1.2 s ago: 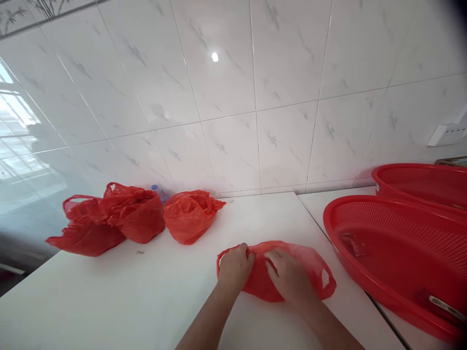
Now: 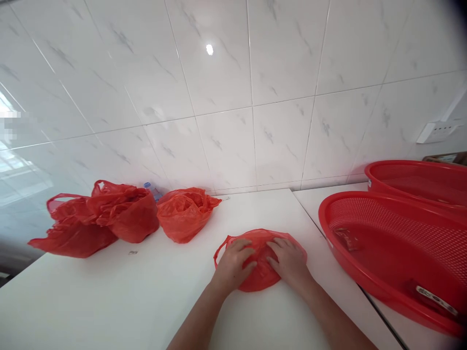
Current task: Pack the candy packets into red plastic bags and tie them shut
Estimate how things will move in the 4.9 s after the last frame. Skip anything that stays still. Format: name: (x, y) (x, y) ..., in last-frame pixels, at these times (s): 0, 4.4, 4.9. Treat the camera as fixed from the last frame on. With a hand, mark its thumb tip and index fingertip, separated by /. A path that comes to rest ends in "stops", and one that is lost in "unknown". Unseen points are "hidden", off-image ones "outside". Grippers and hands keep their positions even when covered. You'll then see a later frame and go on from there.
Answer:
red candy packets: (347, 238) hidden (292, 215)
left hand: (251, 262)/(257, 256) (225, 242)/(224, 243) (224, 243)/(224, 243)

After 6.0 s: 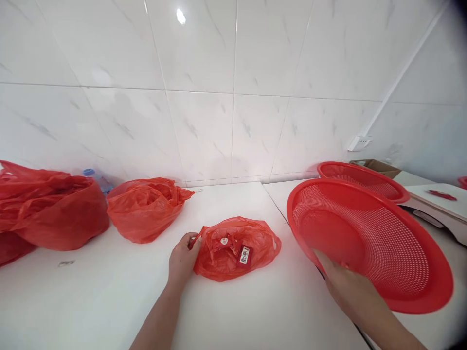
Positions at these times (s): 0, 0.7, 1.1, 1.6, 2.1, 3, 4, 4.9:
red plastic bag: (235, 249) (235, 249) (237, 248) (238, 249) (237, 248) (237, 248) (241, 229) (244, 236)
red candy packets: (234, 248) (234, 248) (234, 248) (234, 248) (234, 248) (234, 248) hidden (242, 239)
red plastic colander basket: (365, 243) (353, 235) stops
left hand: (200, 239)/(200, 239) (200, 239)/(200, 240) (200, 240)/(200, 240) (199, 240)/(200, 240) (199, 241)/(200, 240) (200, 240)/(200, 240) (196, 227)/(187, 219) (207, 245)/(203, 232)
right hand: (336, 274)/(314, 250) (334, 250)/(330, 248) (335, 248)/(336, 249) unknown

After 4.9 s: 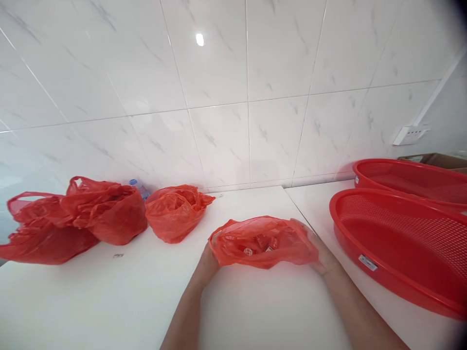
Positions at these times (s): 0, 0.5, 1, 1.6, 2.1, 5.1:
red plastic bag: (263, 243) (254, 243) (248, 245) (261, 246) (253, 251) (252, 231)
left hand: (226, 249)/(223, 236) (220, 238)/(221, 237) (212, 238)/(216, 233) (226, 242)/(230, 239) (224, 246)/(231, 235) (240, 226)/(238, 220)
right hand: (311, 229)/(293, 220) (309, 225)/(302, 226) (293, 259)/(282, 223) (306, 224)/(293, 223) unknown

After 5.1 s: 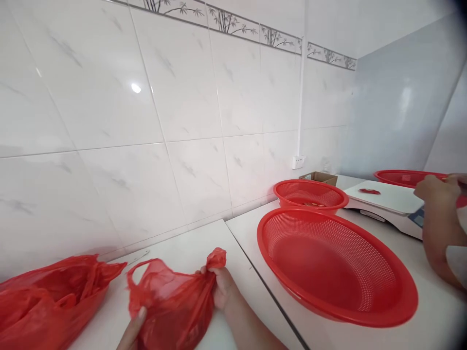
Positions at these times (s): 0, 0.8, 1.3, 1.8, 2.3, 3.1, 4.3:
red plastic bag: (175, 306) outside outside outside outside outside (189, 336)
left hand: (153, 308)/(160, 293) (138, 315)/(145, 337) (159, 311)/(154, 328) (177, 321)/(172, 297) (167, 317)/(170, 316) (162, 312)/(160, 321) (167, 318)/(165, 321)
right hand: (208, 270)/(207, 272) (181, 312)/(178, 316) (175, 325)/(176, 321) (178, 323)/(181, 318) (177, 306)/(174, 320) (171, 323)/(167, 301) (203, 280)/(200, 274)

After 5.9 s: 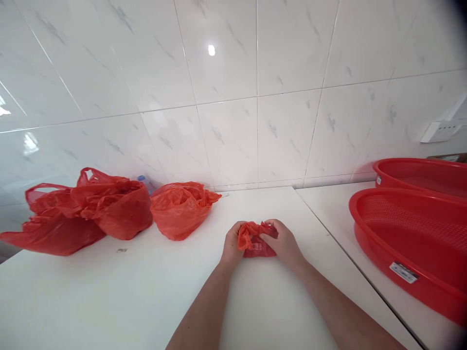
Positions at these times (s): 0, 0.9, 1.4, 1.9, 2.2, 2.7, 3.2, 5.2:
red plastic bag: (257, 240) (188, 269) (85, 268) (75, 277) stops
red plastic bag stuffed with bags: (181, 209) (181, 209) (181, 209) (183, 208) (207, 212) (237, 228) (242, 218) (202, 205)
left hand: (254, 234)/(253, 227) (174, 248)/(175, 250) (94, 266)/(53, 266) (184, 223)/(162, 219) (192, 227)/(187, 217) (218, 231)/(217, 225) (221, 233)/(203, 212) (207, 218)/(194, 210)
right hand: (265, 233)/(264, 225) (275, 228)/(273, 227) (274, 229)/(272, 228) (275, 228)/(272, 228) (266, 230)/(261, 221) (251, 244)/(243, 226) (262, 236)/(259, 235) (297, 212)/(293, 208)

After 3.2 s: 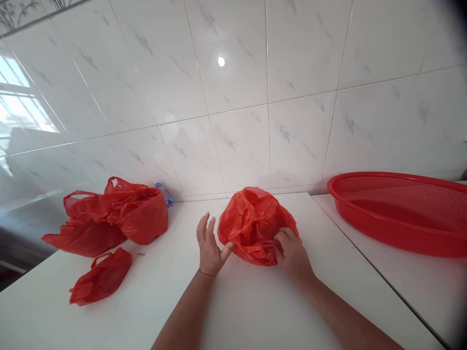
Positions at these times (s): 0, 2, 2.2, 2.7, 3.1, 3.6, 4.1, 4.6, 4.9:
red plastic bag stuffed with bags: (257, 227) (216, 213) (201, 210) (189, 215) stops
red plastic bag: hidden (313, 222) (300, 217) (283, 228) (294, 219) (284, 226) (283, 249) (273, 239) (297, 253)
red plastic bag: hidden (288, 202) (268, 199) (247, 223) (237, 216) (232, 210) (233, 213) stops
left hand: (234, 242)/(217, 219) (220, 225)/(207, 216) (216, 220)/(202, 210) (262, 248)/(257, 227) (249, 238)/(234, 213) (257, 235)/(255, 221) (253, 250)/(255, 249) (243, 244)/(241, 238) (284, 281)/(288, 285)
right hand: (278, 246)/(275, 245) (316, 221)/(311, 217) (306, 222)/(302, 218) (285, 233)/(283, 228) (308, 235)/(306, 230) (305, 236)/(303, 235) (305, 253)/(305, 241) (304, 244)/(305, 256) (293, 251)/(288, 262)

